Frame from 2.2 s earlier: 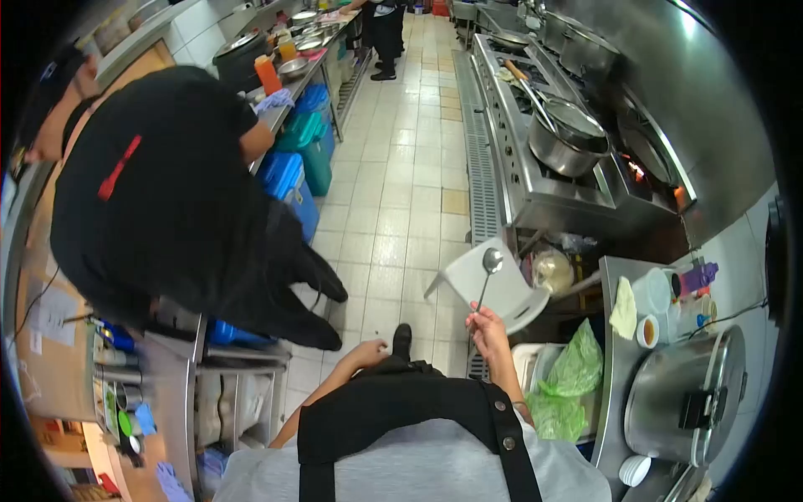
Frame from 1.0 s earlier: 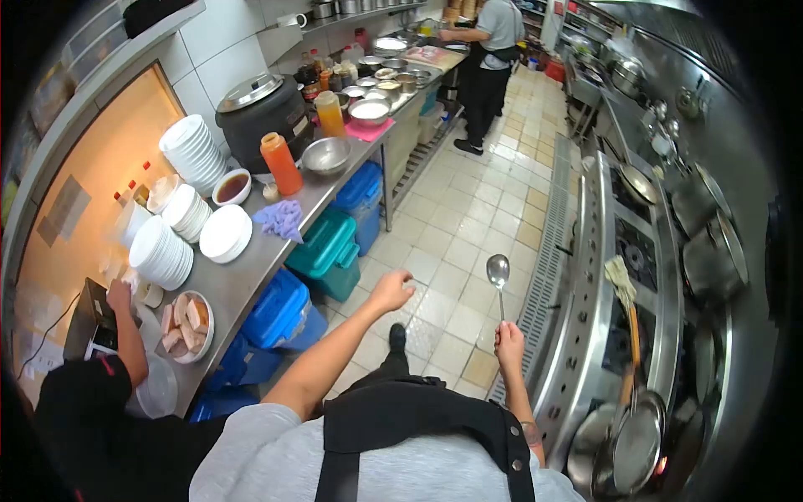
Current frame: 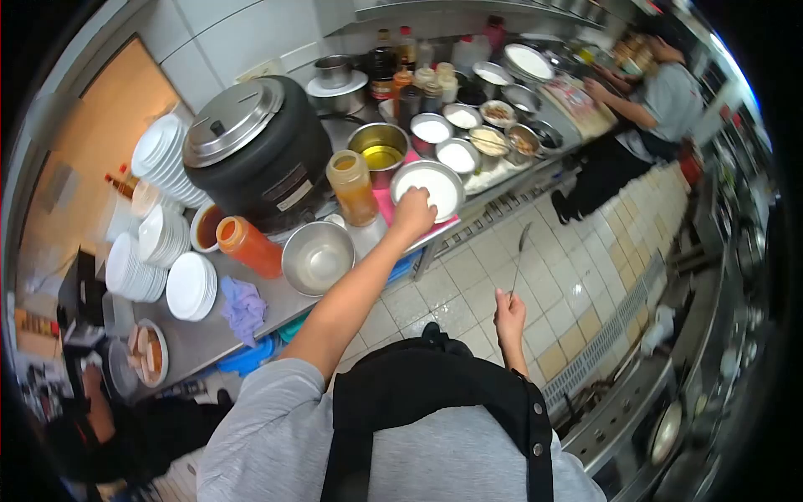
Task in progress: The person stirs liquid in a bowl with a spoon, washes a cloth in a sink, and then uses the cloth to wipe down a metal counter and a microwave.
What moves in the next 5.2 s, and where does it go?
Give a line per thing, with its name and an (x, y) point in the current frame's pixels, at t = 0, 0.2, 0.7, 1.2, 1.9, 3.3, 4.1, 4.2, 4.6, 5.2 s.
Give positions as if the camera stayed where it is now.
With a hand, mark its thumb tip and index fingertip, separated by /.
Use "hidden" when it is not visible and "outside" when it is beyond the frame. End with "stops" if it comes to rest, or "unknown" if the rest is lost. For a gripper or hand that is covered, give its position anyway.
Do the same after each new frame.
long metal spoon: (518, 261) (493, 188) (465, 162) (439, 216) (272, 286) (331, 267) (342, 244) (338, 246) (332, 248) (326, 256)
steel bowl of white powder: (428, 191) (428, 191) (430, 195) (406, 276) (280, 313) (263, 304) stops
left hand: (433, 207)/(426, 198) (429, 241)/(420, 232) (402, 210)/(394, 207) (360, 308)/(352, 303) (251, 348)/(245, 346) (267, 302)/(239, 293) (265, 297)/(238, 292) (265, 296)/(238, 292) (263, 297)/(243, 293) (270, 298)/(257, 294)
right hand: (503, 291)/(501, 307) (481, 217)/(486, 234) (460, 191)/(465, 189) (433, 269)/(440, 268) (283, 317)/(287, 306) (360, 284)/(363, 286) (373, 259)/(376, 261) (368, 261)/(372, 262) (360, 264)/(365, 265) (353, 271)/(360, 271)

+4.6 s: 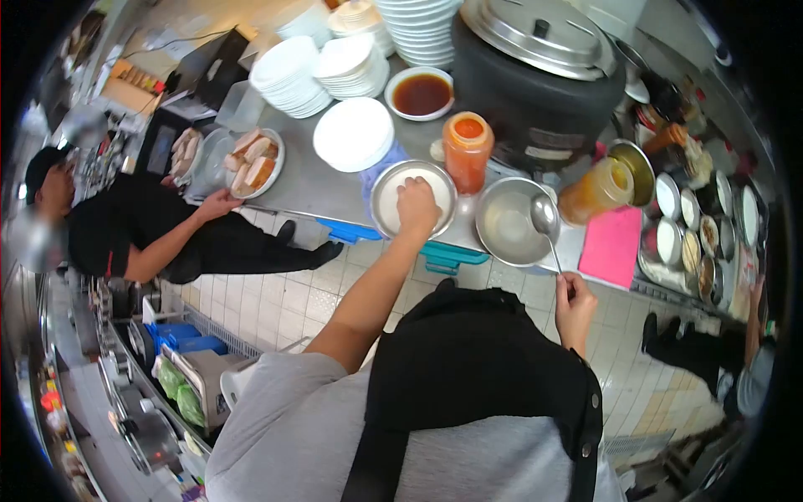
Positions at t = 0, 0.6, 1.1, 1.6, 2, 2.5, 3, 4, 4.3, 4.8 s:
long metal spoon: (551, 238) (539, 239) (540, 243) (556, 244) (560, 246) (534, 250) (562, 246) (557, 247) (531, 253) (544, 240)
left hand: (435, 209)/(419, 190) (444, 216)/(432, 202) (480, 200)/(473, 192) (558, 218)/(556, 203) (566, 222)/(565, 207) (540, 206)/(559, 194) (553, 215)/(560, 201) (443, 224)/(436, 201) (438, 234)/(431, 210) (438, 228)/(434, 217)
right hand: (563, 277)/(564, 280) (552, 276)/(555, 279) (557, 271)/(560, 273) (571, 266)/(576, 269) (574, 265)/(577, 269) (550, 269)/(554, 273) (569, 264)/(574, 269) (567, 267)/(572, 271) (546, 270)/(551, 272) (565, 268)/(567, 273)

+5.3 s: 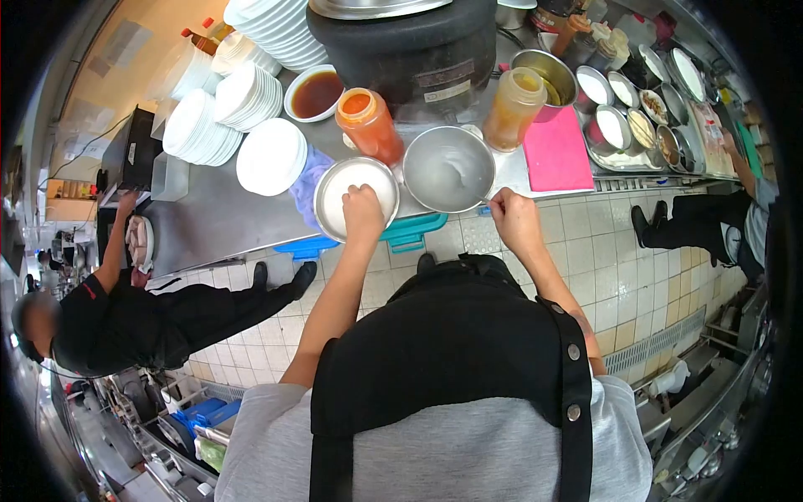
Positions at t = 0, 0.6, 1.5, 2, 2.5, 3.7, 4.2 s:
long metal spoon: (469, 190) (479, 176) (471, 192) (496, 179) (473, 188) (486, 168) (463, 196)
left hand: (367, 202)/(367, 197) (422, 147)/(418, 138) (446, 130)/(464, 113) (461, 137)/(468, 119) (458, 143)/(466, 119) (371, 180)/(362, 166) (323, 220)/(311, 217)
right hand: (492, 202)/(499, 204) (510, 192)/(513, 196) (496, 203)/(502, 206) (514, 193)/(519, 194) (502, 201)/(504, 206) (511, 185)/(515, 186) (490, 206)/(494, 209)

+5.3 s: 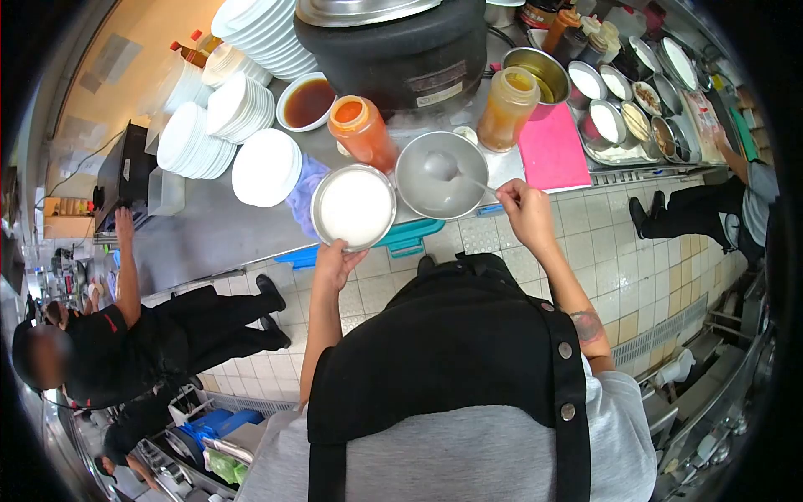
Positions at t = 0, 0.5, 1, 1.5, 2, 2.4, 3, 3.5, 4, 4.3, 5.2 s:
long metal spoon: (464, 177) (465, 199) (471, 165) (454, 201) (469, 174) (457, 191) (461, 196) (483, 173) (472, 205) (502, 197) (502, 184)
steel mixing bowl with clear liquid: (442, 176) (442, 176) (442, 176) (442, 176) (442, 176) (442, 176) (442, 176) (442, 176) (442, 176) (468, 181) (457, 183)
left hand: (346, 242)/(347, 232) (347, 243)/(354, 242) (415, 226)/(422, 236) (427, 210)/(437, 223) (424, 207)/(432, 217) (424, 207)/(429, 213) (426, 207)/(431, 209) (438, 200)/(422, 192) (437, 205)/(423, 195) (452, 209)/(441, 190) (447, 212)/(430, 189)
right hand: (500, 194)/(504, 196) (490, 207)/(494, 209) (503, 184)/(510, 183) (488, 211)/(493, 211) (497, 189)/(499, 188) (496, 209)/(497, 209) (489, 214)/(491, 213) (509, 208)/(510, 201) (502, 230)/(503, 223) (525, 240)/(528, 234) (523, 228)/(522, 232)

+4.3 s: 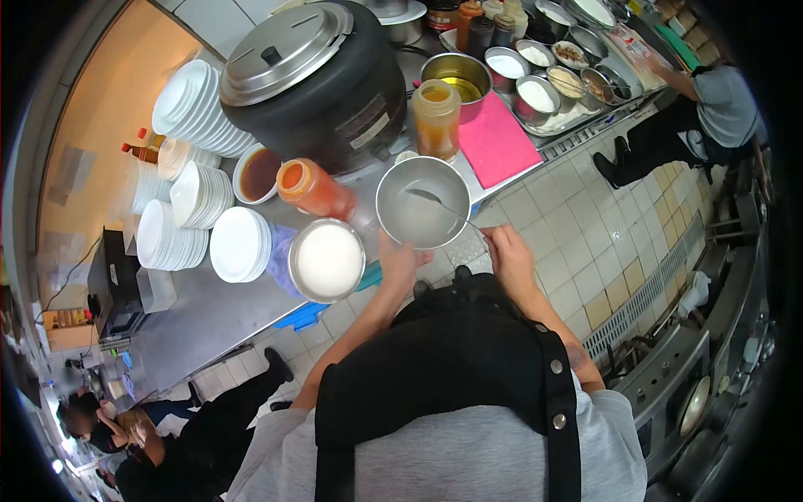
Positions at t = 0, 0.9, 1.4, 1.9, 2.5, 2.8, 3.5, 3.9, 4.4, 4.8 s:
long metal spoon: (449, 210) (450, 196) (413, 176) (289, 315) (186, 420) (156, 408) (107, 381) (108, 362) (100, 366) hidden
steel mixing bowl with clear liquid: (423, 202) (413, 207) (405, 222) (308, 320) (211, 417) (175, 411) (133, 392) (132, 382) (127, 363) (126, 355)
left hand: (414, 234)/(398, 219) (410, 238)/(388, 222) (406, 261)/(369, 247) (321, 362)/(294, 342) (230, 435)/(218, 425) (191, 425)/(186, 420) (143, 404)/(140, 401) (140, 392)/(137, 390) (135, 372)/(132, 369) (131, 366)/(135, 367)
right hand: (487, 240)/(489, 233) (486, 228)/(486, 232) (464, 208)/(467, 214) (364, 303)/(380, 305) (218, 407)/(225, 405) (177, 398)/(183, 396) (117, 375)/(122, 375) (113, 361)/(116, 363) (106, 358)/(108, 357) (178, 375)/(184, 371)

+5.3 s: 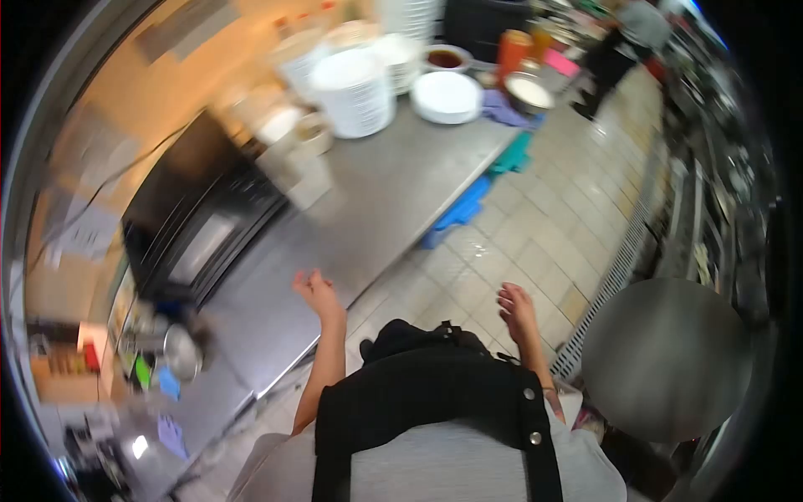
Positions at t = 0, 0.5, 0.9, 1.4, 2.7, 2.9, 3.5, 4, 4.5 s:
steel bowl of white powder: (528, 92) (528, 92) (528, 92) (554, 86) (567, 51) stops
purple cloth: (504, 110) (504, 110) (504, 110) (504, 110) (510, 95) (529, 92) (543, 75) (536, 91) (495, 96)
left hand: (318, 271)/(305, 270) (468, 157)/(462, 152) (518, 99)/(509, 98) (555, 87)/(550, 89) (536, 103)/(520, 86) (550, 98)/(535, 83) (557, 84)/(552, 71) (534, 74)/(523, 75) (500, 90)/(484, 77)
right hand: (509, 286)/(504, 286) (566, 216)/(564, 213) (555, 105)/(556, 109) (575, 91)/(571, 92) (600, 82)/(597, 88) (612, 93)/(609, 99) (635, 134)/(630, 140) (624, 122)/(620, 128) (619, 134)/(616, 139)

